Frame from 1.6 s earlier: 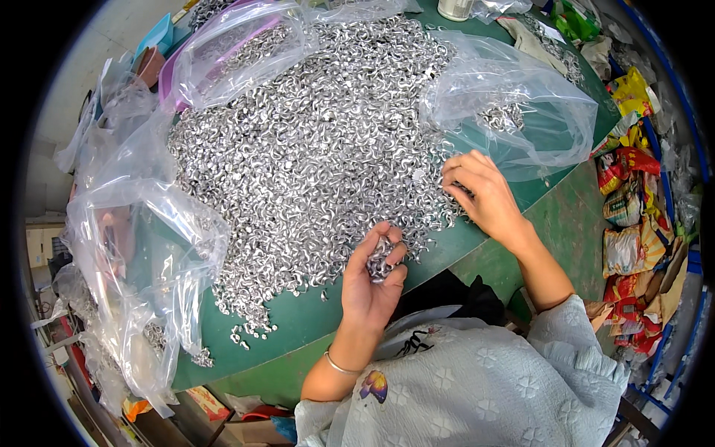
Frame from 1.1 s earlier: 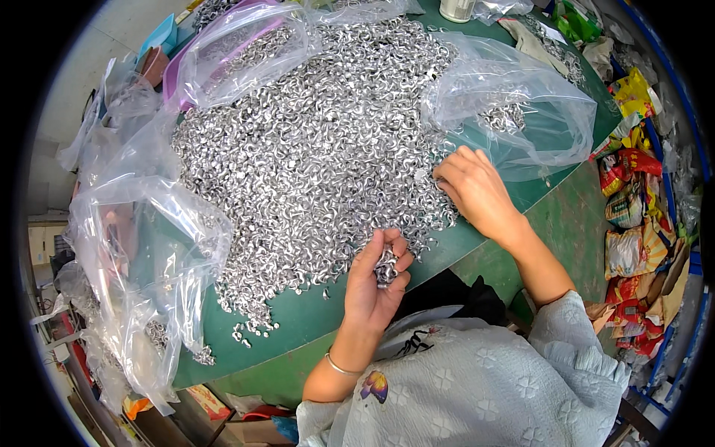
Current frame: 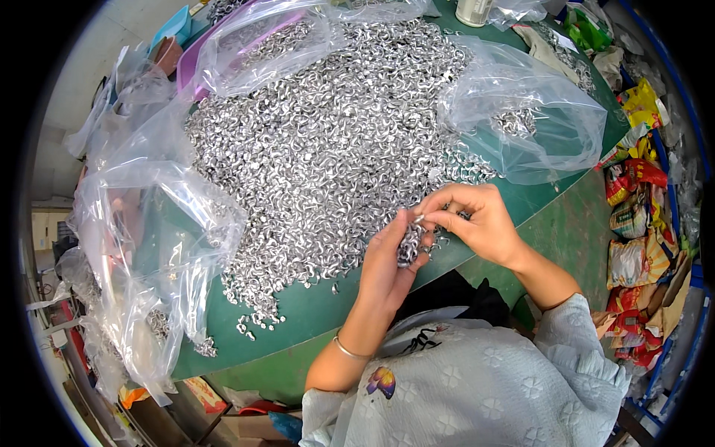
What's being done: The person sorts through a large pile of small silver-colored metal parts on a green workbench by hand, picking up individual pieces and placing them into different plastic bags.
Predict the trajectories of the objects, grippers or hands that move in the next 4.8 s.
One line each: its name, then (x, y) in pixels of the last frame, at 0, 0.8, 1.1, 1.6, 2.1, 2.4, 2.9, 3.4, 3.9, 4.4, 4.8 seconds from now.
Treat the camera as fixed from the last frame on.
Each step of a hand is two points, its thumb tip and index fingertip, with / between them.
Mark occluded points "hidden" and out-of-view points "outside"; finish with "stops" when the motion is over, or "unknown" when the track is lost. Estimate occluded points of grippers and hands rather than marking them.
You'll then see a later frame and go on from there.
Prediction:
handful of small silver metal parts: (410, 244) (392, 244) (382, 235) (394, 206) (527, 121) hidden hidden hidden hidden hidden hidden
left hand: (402, 212)/(423, 209) (379, 207)/(406, 211) (366, 199)/(382, 204) (383, 170)/(400, 177) (518, 107)/(525, 99) (431, 158)/(435, 144) (392, 156)/(393, 149) (378, 181)/(385, 161) (409, 157)/(410, 146) (404, 158)/(409, 146) (395, 156)/(394, 155)
right hand: (431, 215)/(425, 211) (421, 161)/(421, 147) (424, 162)/(425, 157) (454, 170)/(453, 151) (531, 158)/(545, 138) (480, 169)/(482, 146) (438, 157)/(439, 148) (458, 160)/(450, 156) (444, 175)/(450, 167) (461, 172)/(462, 166) (448, 178)/(453, 173)

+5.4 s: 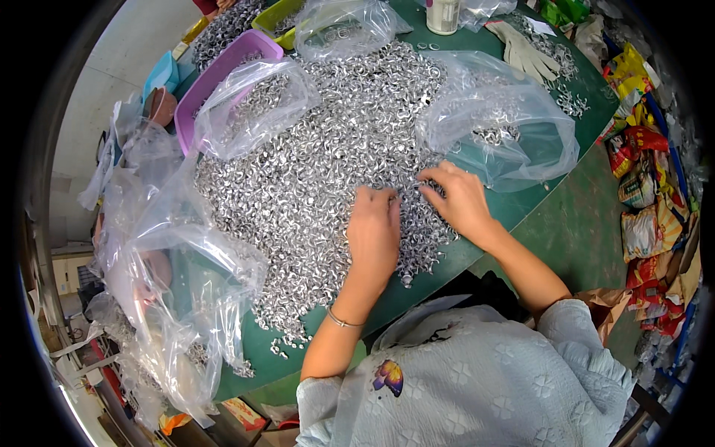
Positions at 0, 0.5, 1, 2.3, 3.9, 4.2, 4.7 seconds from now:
handful of small silver metal parts: hidden hidden (365, 216) (355, 203) (340, 245) (345, 250) (376, 254)
left hand: (398, 203)/(392, 194) (403, 200)/(398, 193) (386, 205)/(385, 199) (366, 195)/(365, 189) (334, 230)/(342, 216) (341, 235)/(348, 219) (374, 240)/(386, 220)
right hand: (426, 185)/(427, 182) (445, 173)/(442, 180) (419, 190)/(422, 176) (420, 165)/(415, 168) (403, 182)/(410, 180) (413, 174)/(412, 180) (400, 192)/(397, 192)

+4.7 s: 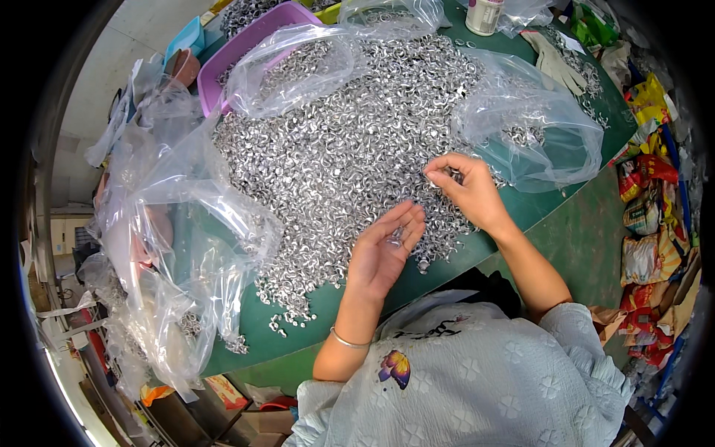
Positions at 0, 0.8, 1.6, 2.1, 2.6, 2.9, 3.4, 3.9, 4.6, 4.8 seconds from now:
handful of small silver metal parts: (395, 236) (385, 226) hidden hidden hidden (328, 198) (363, 225) (367, 229) hidden hidden
left hand: (396, 221)/(408, 203) (401, 211)/(398, 199) (385, 226)/(399, 229) (349, 180)/(343, 173) (350, 183)/(343, 177) (343, 179)/(342, 178) (354, 189)/(373, 192) (358, 190)/(379, 199) (346, 238)/(364, 244) (366, 228)/(372, 227)
right hand: (428, 176)/(424, 176) (433, 182)/(425, 177) (390, 196)/(378, 171) (369, 177)/(368, 168) (408, 147)/(404, 147) (397, 146)/(401, 147) (387, 178)/(393, 176) (368, 134)/(360, 111) (417, 205)/(405, 186) (403, 209)/(394, 200)

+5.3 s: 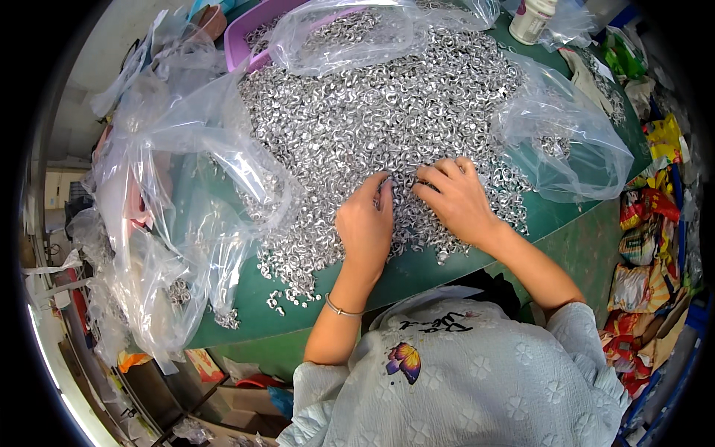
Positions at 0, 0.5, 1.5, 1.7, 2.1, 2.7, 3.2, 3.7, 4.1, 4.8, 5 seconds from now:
handful of small silver metal parts: hidden hidden (419, 256) (426, 253) (426, 259) (432, 268) (417, 288) (406, 293) (405, 285) stops
left hand: (387, 185)/(383, 176) (401, 178)/(401, 173) (426, 215)/(427, 245) (430, 216)/(439, 240) (435, 226)/(451, 239) (435, 229)/(452, 239) (421, 262)/(436, 268) (406, 267)/(422, 267) (400, 258)/(419, 253) (404, 249)/(423, 248) (406, 247)/(413, 268)
right hand: (430, 197)/(419, 186) (432, 198)/(426, 188) (469, 179)/(472, 172) (463, 176)/(464, 164) (472, 176)/(477, 168) (472, 218)/(470, 206) (448, 245)/(441, 224) (455, 239)/(453, 217) (454, 229)/(446, 211) (491, 173)/(488, 164) (487, 181)/(484, 166)

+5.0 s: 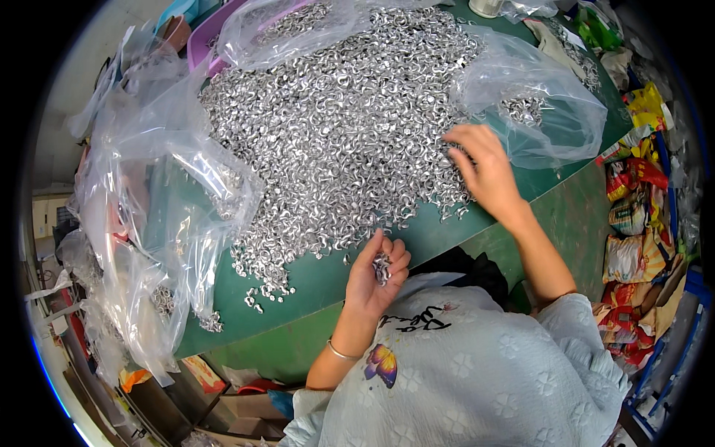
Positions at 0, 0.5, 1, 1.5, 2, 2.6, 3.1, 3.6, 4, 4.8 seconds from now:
handful of small silver metal parts: (382, 268) (377, 251) (404, 239) (407, 250) (404, 238) (415, 241) (424, 243) (438, 234) (528, 110) hidden
left hand: (374, 230)/(383, 251) (366, 222)/(385, 227) (389, 214)/(415, 201) (410, 220)/(425, 224) (430, 225)/(436, 230) (428, 217)/(437, 223) (425, 212)/(445, 216) (440, 200)/(459, 194) (525, 100)/(511, 84) (314, 141)/(285, 120)
right hand: (452, 154)/(447, 138) (432, 228)/(422, 214) (487, 179)/(488, 165) (481, 203)/(484, 194) (458, 210)/(461, 199) (464, 206)/(466, 197) (505, 192)/(509, 175) (488, 192)/(492, 177) (498, 185)/(499, 173) (356, 123)/(355, 81)

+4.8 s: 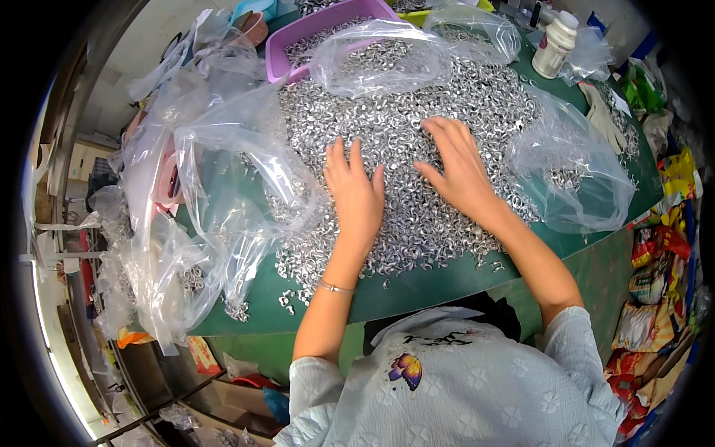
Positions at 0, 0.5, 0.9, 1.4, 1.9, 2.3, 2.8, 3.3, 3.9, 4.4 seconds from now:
left hand: (379, 170)/(357, 145) (362, 155)/(341, 128) (376, 143)/(364, 112) (383, 159)/(367, 127) (389, 171)/(372, 134) (391, 176)/(373, 137) (391, 185)/(381, 150) (381, 232)/(387, 208) (384, 232)/(378, 206) (365, 265)/(365, 251)
right hand: (421, 164)/(427, 126) (377, 116)/(392, 89) (383, 137)/(388, 103) (384, 145)/(380, 118) (384, 145)/(380, 119) (382, 153)/(376, 127) (383, 164)/(382, 146) (394, 216)/(388, 201) (401, 234)/(391, 207) (447, 249)/(442, 238)

